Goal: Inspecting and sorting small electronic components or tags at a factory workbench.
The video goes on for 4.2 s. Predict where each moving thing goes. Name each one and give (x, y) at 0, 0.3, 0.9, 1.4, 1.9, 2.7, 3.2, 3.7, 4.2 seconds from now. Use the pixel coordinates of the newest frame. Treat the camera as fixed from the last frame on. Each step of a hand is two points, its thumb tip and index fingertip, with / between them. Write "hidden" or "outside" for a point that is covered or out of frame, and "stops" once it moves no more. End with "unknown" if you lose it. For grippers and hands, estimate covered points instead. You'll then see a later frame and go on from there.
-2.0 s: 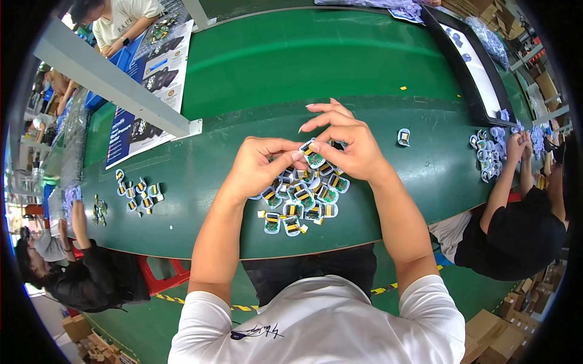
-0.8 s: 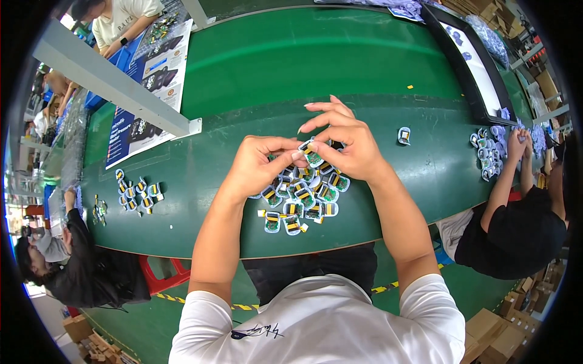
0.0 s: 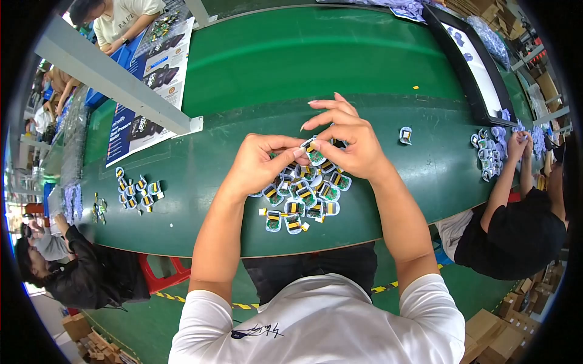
small white display module with green circuit board: (313, 151) (303, 127) (308, 125) (303, 128) (283, 123) (280, 128) (285, 136) (291, 141) (291, 136)
small yellow backing strip: (311, 148) (303, 125) (314, 115) (324, 106) (317, 70) stops
left hand: (300, 150)/(307, 145) (295, 136)/(300, 125) (300, 138)/(303, 127) (295, 135)/(297, 124) (287, 122)/(290, 114) (286, 123)/(289, 117) (292, 126)/(296, 121) (299, 132)/(304, 126) (296, 132)/(299, 126)
right hand: (318, 145)/(321, 146) (315, 135)/(315, 131) (313, 136)/(315, 135) (339, 113)/(341, 111) (349, 73)/(342, 66) (302, 146)/(299, 141) (313, 132)/(309, 123) (316, 133)/(315, 129) (322, 122)/(320, 116)

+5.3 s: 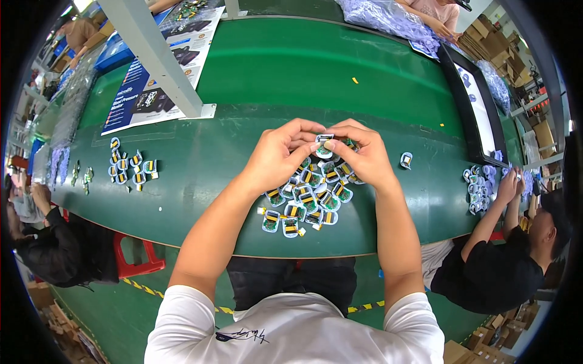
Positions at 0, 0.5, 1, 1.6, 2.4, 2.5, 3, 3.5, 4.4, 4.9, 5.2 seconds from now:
small white display module with green circuit board: (323, 146) (395, 164) stops
small white display module with green circuit board: (331, 154) (331, 154) (332, 153) (331, 149) (319, 138) (318, 141) (319, 140) (321, 141) (317, 139) (308, 128) (310, 132)
left hand: (316, 144)/(320, 133) (320, 155)/(315, 142) (313, 145)/(308, 138) (306, 138)/(308, 127) (305, 140)/(312, 129) (305, 139)/(315, 129) (305, 140)/(319, 129) (307, 141)/(319, 128) (303, 137)/(316, 127) (304, 132)/(308, 128) (307, 134)/(311, 133)
right hand: (329, 148)/(325, 133) (400, 163)/(402, 156) (339, 150)/(333, 139) (331, 148)/(327, 143) (315, 155)/(310, 140) (334, 140)/(329, 125) (352, 120)/(357, 102) (340, 131)/(339, 118) (363, 134)/(350, 145) (325, 148)/(318, 131) (318, 150)/(312, 129)

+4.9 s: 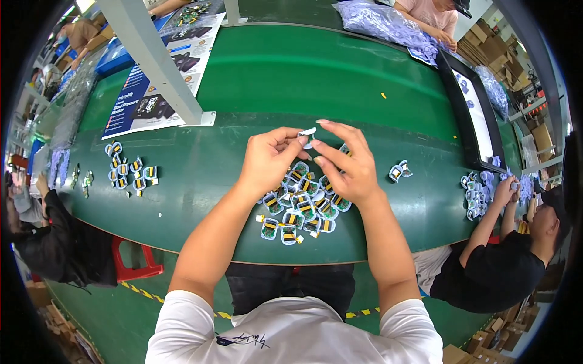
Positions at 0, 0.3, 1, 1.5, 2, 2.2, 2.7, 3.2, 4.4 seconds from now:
small white display module with green circuit board: (307, 137) (309, 141) (310, 143) (322, 156) (326, 159) (326, 159) (325, 162) (317, 153) (299, 143)
small yellow backing strip: hidden hidden (316, 139) (332, 153) (337, 156) (338, 157) (336, 159) (327, 151) (351, 98)
left hand: (302, 141)/(307, 136) (305, 143)/(309, 142) (304, 144)/(307, 150) (308, 151)/(313, 145) (307, 158)/(314, 150) (308, 158)/(314, 150) (307, 159)/(313, 152) (306, 153)/(308, 143) (292, 136)/(295, 131)
right hand: (323, 157)/(316, 141) (317, 159)/(311, 138) (317, 157)/(315, 135) (326, 153)/(325, 154) (326, 155)/(326, 158) (327, 155)/(327, 157) (325, 157)/(325, 158) (324, 153)/(325, 146) (295, 161)/(292, 153)

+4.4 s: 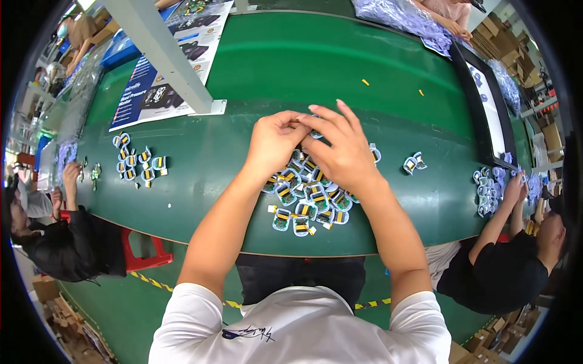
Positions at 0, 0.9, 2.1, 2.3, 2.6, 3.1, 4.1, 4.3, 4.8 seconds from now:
small white display module with green circuit board: (315, 133) (326, 138) (355, 127) (387, 137) (416, 157) (423, 156) stops
small white display module with green circuit board: (301, 157) (301, 157) (301, 157) (301, 157) (304, 165) (308, 132) (356, 141) (352, 148) (336, 148)
left hand: (307, 125)/(310, 120) (318, 137)/(326, 126) (318, 135)/(325, 126) (313, 157)/(320, 144) (310, 152)/(312, 151) (310, 119)/(307, 118) (321, 136)/(320, 131) (320, 139)/(322, 134) (314, 136)/(321, 129)
right hand: (310, 151)/(307, 143) (335, 138)/(335, 135) (352, 138)/(359, 127) (384, 148)/(391, 137) (411, 162)/(418, 152) (336, 143)/(343, 136) (335, 136)/(332, 125) (333, 139)/(330, 128) (325, 146)/(328, 127)

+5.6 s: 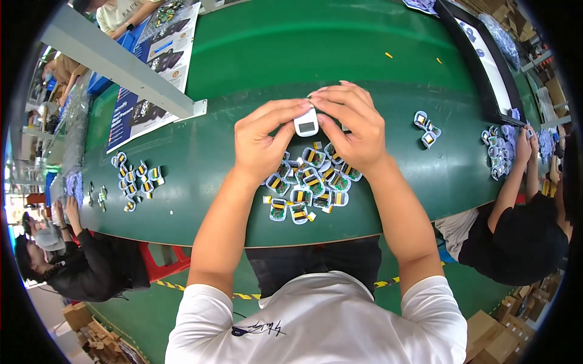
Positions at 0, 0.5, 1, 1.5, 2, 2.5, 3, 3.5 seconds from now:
small white display module with green circuit board: (306, 123) (307, 123) (302, 110) (316, 120) (316, 119) (320, 123) (305, 118) (309, 126)
left hand: (296, 119)/(307, 107) (297, 119)/(308, 107) (300, 116)/(305, 103) (312, 123)/(316, 132) (312, 123)/(316, 119) (308, 123)/(313, 118) (305, 119)/(313, 110) (302, 122)/(312, 107)
right hand: (322, 116)/(316, 103) (321, 116)/(316, 103) (321, 116)/(316, 102) (322, 115)/(319, 109) (321, 114)/(318, 110) (325, 116)/(323, 113) (321, 119)/(316, 109) (323, 123)/(321, 116)

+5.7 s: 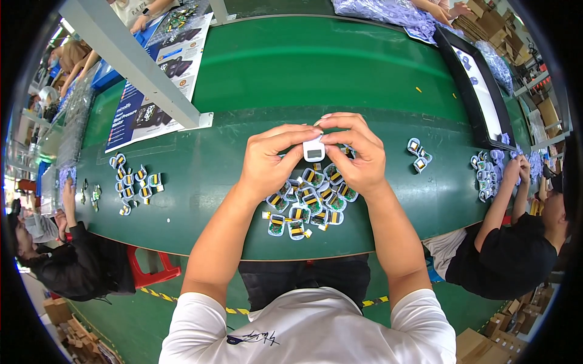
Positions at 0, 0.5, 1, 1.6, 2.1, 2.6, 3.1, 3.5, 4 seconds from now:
small white display module with green circuit board: (313, 149) (312, 146) (313, 147) (313, 148) (313, 147) (312, 136) (310, 138) (310, 137) (316, 148)
right hand: (326, 146)/(324, 139) (328, 148)/(319, 143) (336, 137)/(327, 124) (341, 146)/(320, 138) (349, 139)/(332, 127) (340, 138)/(330, 129) (317, 152)/(311, 133) (319, 150)/(314, 131) (326, 143)/(324, 137)

